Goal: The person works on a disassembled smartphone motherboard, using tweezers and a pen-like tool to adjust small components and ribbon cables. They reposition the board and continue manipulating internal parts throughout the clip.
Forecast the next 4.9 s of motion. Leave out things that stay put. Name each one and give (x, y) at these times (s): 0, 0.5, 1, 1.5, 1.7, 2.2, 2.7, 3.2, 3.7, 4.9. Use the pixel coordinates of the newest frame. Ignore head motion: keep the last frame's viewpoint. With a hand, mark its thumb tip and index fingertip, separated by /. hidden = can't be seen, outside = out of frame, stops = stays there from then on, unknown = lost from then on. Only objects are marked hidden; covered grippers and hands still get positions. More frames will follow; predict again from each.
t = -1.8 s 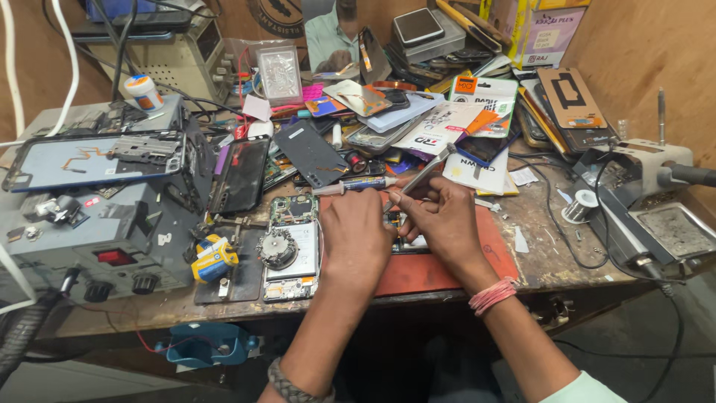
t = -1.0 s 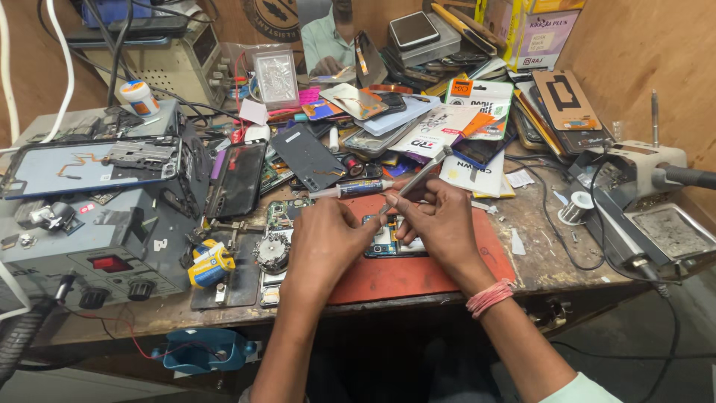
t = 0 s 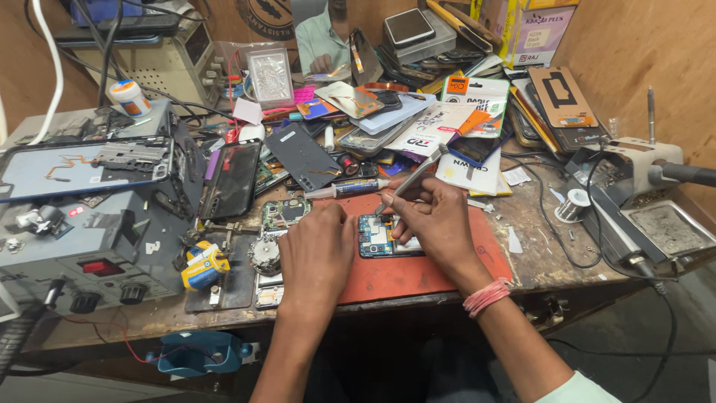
metal pen-like screwdriver: (413, 178) (414, 177) (415, 177) (414, 177) (414, 177) (423, 174) (422, 174) (400, 192) (397, 198) (395, 200)
left hand: (353, 218)/(340, 224) (344, 221)/(336, 220) (367, 249)/(375, 243) (380, 256)/(379, 243) (374, 243)/(371, 220) (341, 229)/(342, 225) (366, 209)/(357, 210) (377, 211)/(376, 210) stops
right hand: (386, 199)/(390, 190) (386, 199)/(390, 191) (387, 198)/(390, 190) (388, 199)/(391, 190) (390, 197)/(392, 188) (400, 189)/(402, 184) (415, 193)/(402, 190) (381, 208)/(381, 205) (384, 210)/(380, 207) (383, 210)/(383, 215)

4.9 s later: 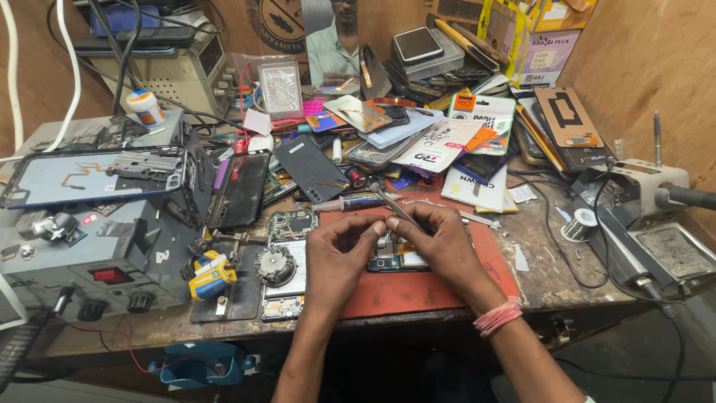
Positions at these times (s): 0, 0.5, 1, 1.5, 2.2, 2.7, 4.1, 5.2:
metal pen-like screwdriver: (403, 214) (406, 204) (403, 216) (405, 211) (406, 216) (405, 217) (405, 216) (419, 222)
left hand: (384, 227)/(385, 221) (366, 220)/(365, 197) (379, 228)/(381, 215) (360, 242)/(362, 229) (358, 249)/(366, 241) (363, 253)/(371, 243) (360, 259)/(373, 248) (361, 237)/(367, 205)
right hand: (391, 223)/(389, 229) (398, 214)/(388, 216) (385, 226)/(386, 221) (388, 223)/(391, 218) (387, 226)/(391, 221) (388, 228)/(390, 224) (387, 228)/(389, 224) (400, 219)/(385, 207)

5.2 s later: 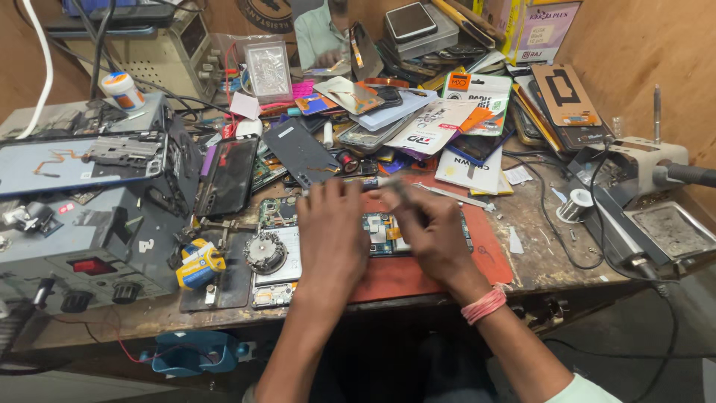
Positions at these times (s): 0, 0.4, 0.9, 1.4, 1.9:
metal pen-like screwdriver: (409, 205) (446, 181) (434, 183) (416, 202) (420, 199)
left hand: (351, 222)/(356, 189) (347, 231)/(355, 233) (364, 244)/(368, 213) (374, 257)/(363, 204) (374, 259)/(361, 205)
right hand: (390, 202)/(374, 191) (435, 167)/(410, 190) (409, 195)/(407, 208) (391, 226)/(400, 232) (392, 219)/(398, 231)

